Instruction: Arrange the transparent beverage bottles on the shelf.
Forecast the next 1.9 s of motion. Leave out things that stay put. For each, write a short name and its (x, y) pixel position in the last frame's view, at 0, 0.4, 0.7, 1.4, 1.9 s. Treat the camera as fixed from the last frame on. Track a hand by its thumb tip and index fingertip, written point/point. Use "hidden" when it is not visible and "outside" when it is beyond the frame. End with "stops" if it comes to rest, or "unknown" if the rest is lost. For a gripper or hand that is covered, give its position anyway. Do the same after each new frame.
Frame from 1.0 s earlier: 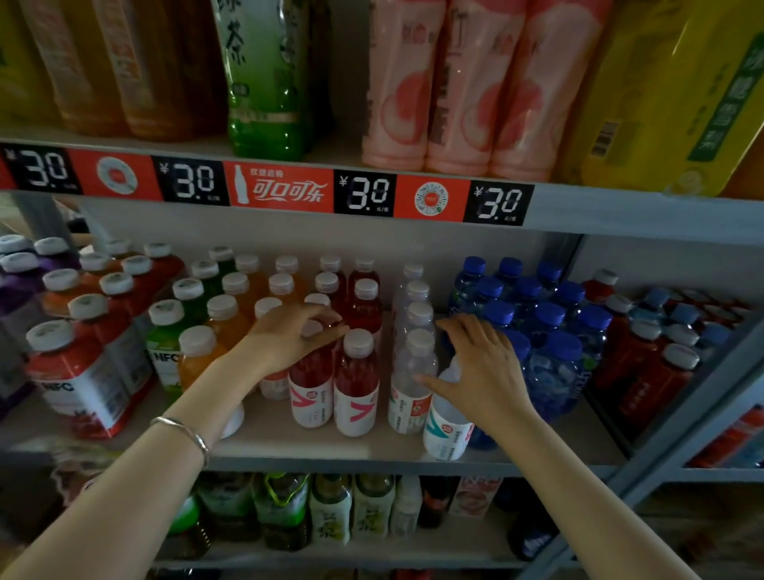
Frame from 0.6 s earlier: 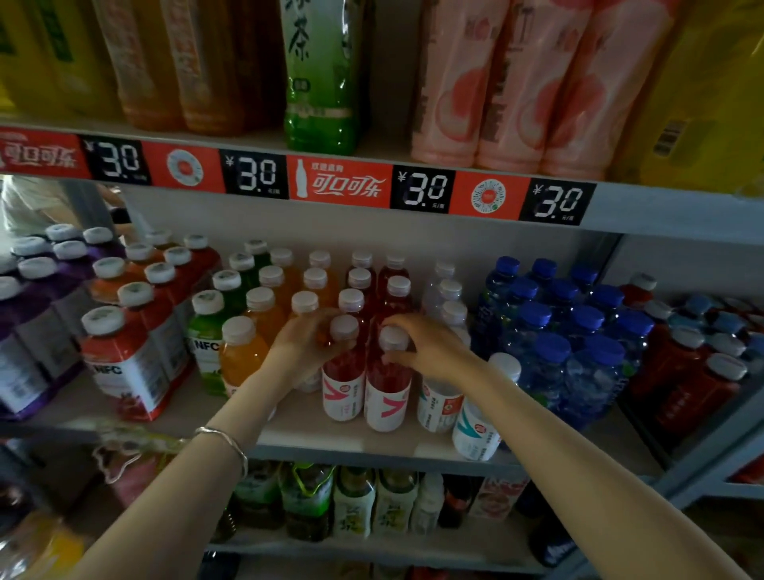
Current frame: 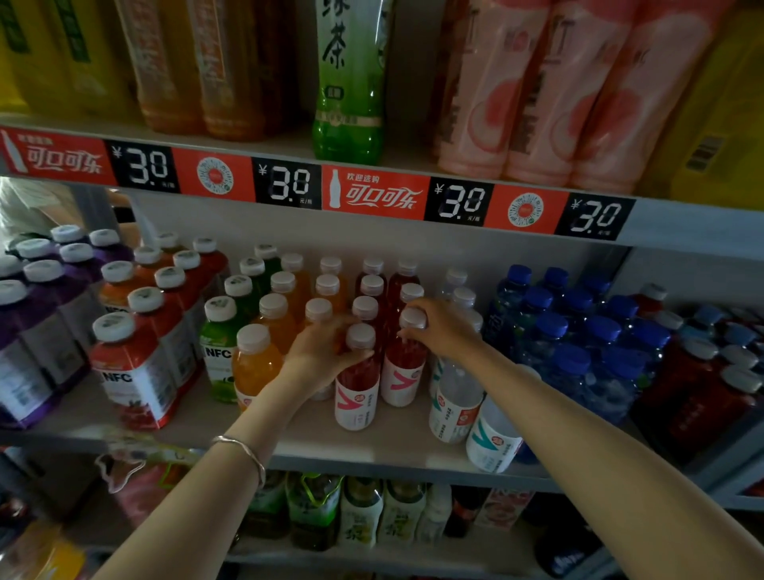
clear bottle with teal and white label: (498, 428) (498, 428) (498, 428) (514, 422) (512, 421)
clear bottle with orange and white label: (456, 398) (456, 398) (456, 398) (470, 391) (462, 388)
left hand: (371, 348)/(360, 318) (397, 328)/(389, 292) (448, 355)/(443, 321) (481, 412)/(458, 357) (478, 402)/(454, 357)
right hand: (397, 334)/(405, 320) (404, 318)/(410, 302) (485, 357)/(481, 334) (522, 395)/(515, 364) (520, 395)/(512, 362)

